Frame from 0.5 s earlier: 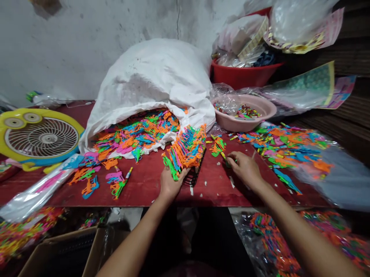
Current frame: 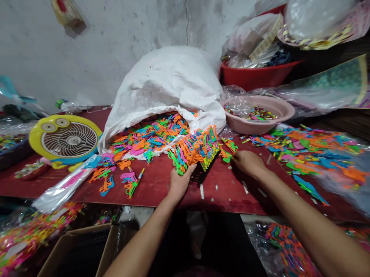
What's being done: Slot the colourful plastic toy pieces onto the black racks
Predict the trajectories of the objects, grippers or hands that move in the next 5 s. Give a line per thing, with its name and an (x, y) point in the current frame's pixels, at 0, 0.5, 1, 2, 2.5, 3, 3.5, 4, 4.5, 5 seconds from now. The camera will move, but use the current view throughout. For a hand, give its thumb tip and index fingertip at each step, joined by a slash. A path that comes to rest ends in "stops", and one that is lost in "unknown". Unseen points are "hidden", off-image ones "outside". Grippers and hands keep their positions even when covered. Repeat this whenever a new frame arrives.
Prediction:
black rack filled with colourful toy pieces: (197, 151) (196, 150) (210, 158) (209, 160) (209, 158) (214, 160) (214, 159) (214, 160) (213, 159) (210, 154)
green toy gun: (229, 151) (233, 163) (247, 167) stops
orange toy gun: (230, 145) (238, 154) (237, 186) (213, 191) (211, 181) hidden hidden hidden hidden hidden
left hand: (195, 164)/(193, 158) (196, 162)/(193, 157) (203, 180)/(199, 176) (189, 188)/(192, 175) (211, 190)/(210, 186) (207, 187)/(205, 184) (206, 185)/(202, 182) (206, 185)/(202, 183) (205, 184)/(201, 183) (204, 177)/(198, 180)
right hand: (235, 159)/(235, 162) (228, 171)/(234, 169) (223, 189)/(224, 187) (213, 193)/(214, 193) (216, 193)/(213, 187) (226, 188)/(221, 187) (226, 189)/(221, 187) (227, 189)/(221, 188) (227, 189)/(222, 188) (208, 187)/(207, 182)

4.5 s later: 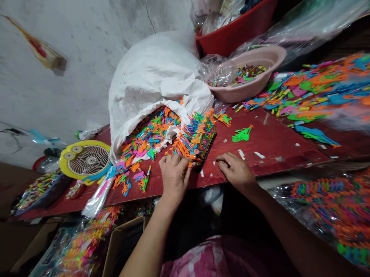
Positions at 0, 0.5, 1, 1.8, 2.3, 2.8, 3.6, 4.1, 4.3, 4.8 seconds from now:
black rack filled with colourful toy pieces: (196, 138) (195, 135) (195, 131) (194, 127) (193, 132) (193, 134) (188, 132) stops
green and orange toy gun with yellow tip: hidden hidden hidden hidden (172, 169) (165, 174) stops
left hand: (193, 163)/(191, 163) (193, 157)/(189, 161) (188, 151)/(185, 143) (187, 151)/(188, 142) (175, 178)/(176, 173) (194, 164)/(187, 161) (188, 156)/(187, 153) (189, 157)/(188, 152) (189, 157)/(188, 154) (192, 155)/(192, 153)
right hand: (221, 162)/(216, 163) (203, 165)/(202, 161) (201, 158)/(200, 152) (196, 152)/(196, 151) (196, 153)/(197, 152) (193, 155)/(198, 156) (192, 136)/(197, 140) (175, 147)/(181, 147) (176, 144)/(184, 149) (178, 146)/(188, 150)

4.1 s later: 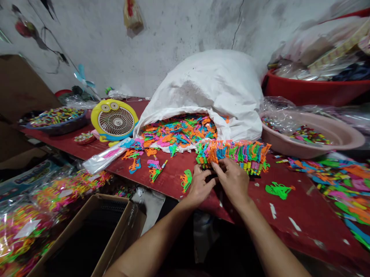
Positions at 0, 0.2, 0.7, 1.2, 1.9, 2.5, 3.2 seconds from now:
black rack filled with colourful toy pieces: (232, 156) (232, 157) (230, 156) (229, 155) (232, 161) (240, 164) (241, 165)
green toy gun: (279, 190) (279, 190) (279, 190) (279, 190) (269, 185) (282, 189) (282, 189)
left hand: (217, 179)/(218, 173) (217, 179)/(217, 175) (222, 179)/(221, 176) (225, 179)/(221, 176) (220, 186)/(216, 178) (226, 195)/(222, 184) (229, 207)/(230, 197)
right hand: (215, 163)/(217, 166) (217, 161)/(220, 169) (218, 164)/(226, 174) (222, 164)/(230, 175) (268, 175)/(271, 187) (240, 188)/(242, 184) (243, 184)/(247, 183)

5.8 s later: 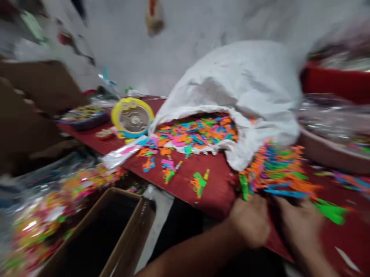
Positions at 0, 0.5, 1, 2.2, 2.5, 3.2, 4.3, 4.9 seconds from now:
black rack filled with colourful toy pieces: (275, 169) (277, 171) (276, 172) (276, 176) (276, 176) (276, 176) (279, 175) (269, 183)
blue toy gun: (286, 193) (335, 188) (364, 211) (355, 208) stops
orange and blue toy gun: hidden (296, 198) (296, 198) (318, 234) (279, 235) (273, 240) (333, 200) (333, 200)
left hand: (276, 226)/(270, 207) (276, 223)/(269, 199) (272, 223)/(270, 201) (291, 251)/(297, 239) (311, 252)/(291, 235) (292, 237)/(287, 244) (253, 201)/(248, 196) (273, 243)/(271, 214)
right hand: (275, 192)/(278, 190) (322, 195)/(325, 202) (343, 218)/(352, 214) (329, 261)/(325, 254) (302, 270)/(296, 263) outside/(279, 271) (295, 221)/(294, 206) (282, 220)/(269, 203)

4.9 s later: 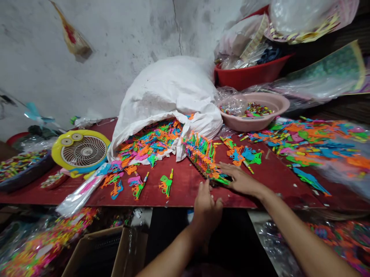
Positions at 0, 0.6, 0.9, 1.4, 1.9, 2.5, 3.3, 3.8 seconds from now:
black rack filled with colourful toy pieces: (205, 160) (207, 159) (207, 156) (204, 153) (202, 154) stops
left hand: (218, 200)/(214, 181) (199, 176)/(200, 170) (192, 162)/(190, 148) (207, 153)/(211, 152) (207, 154)/(209, 155) stops
right hand: (221, 181)/(213, 173) (233, 178)/(231, 159) (223, 172)/(229, 156) (214, 162)/(214, 153) (215, 159)/(214, 156) (211, 164)/(212, 158) (212, 165)/(210, 163) (214, 161)/(211, 158)

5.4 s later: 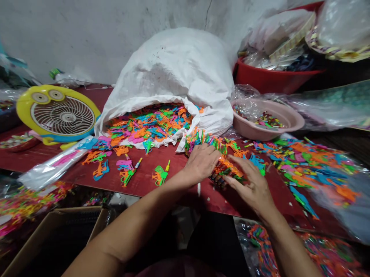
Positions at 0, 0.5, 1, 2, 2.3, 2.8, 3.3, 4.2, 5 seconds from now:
black rack filled with colourful toy pieces: (212, 157) (206, 156) (208, 156) (209, 155) (209, 154) (207, 155) (190, 168) (197, 159) (195, 154)
left hand: (221, 158)/(216, 160) (216, 160)/(213, 160) (218, 154)/(212, 157) (218, 154)/(212, 155) (219, 153)/(213, 155) (212, 155)/(214, 148) (191, 198)/(188, 188) (182, 174)/(189, 167) (173, 166)/(174, 165)
right hand: (226, 177)/(230, 160) (225, 179)/(224, 180) (226, 175)/(226, 178) (226, 175)/(229, 177) (231, 173)/(233, 173) (222, 176)/(225, 184) (191, 219)/(186, 198) unknown

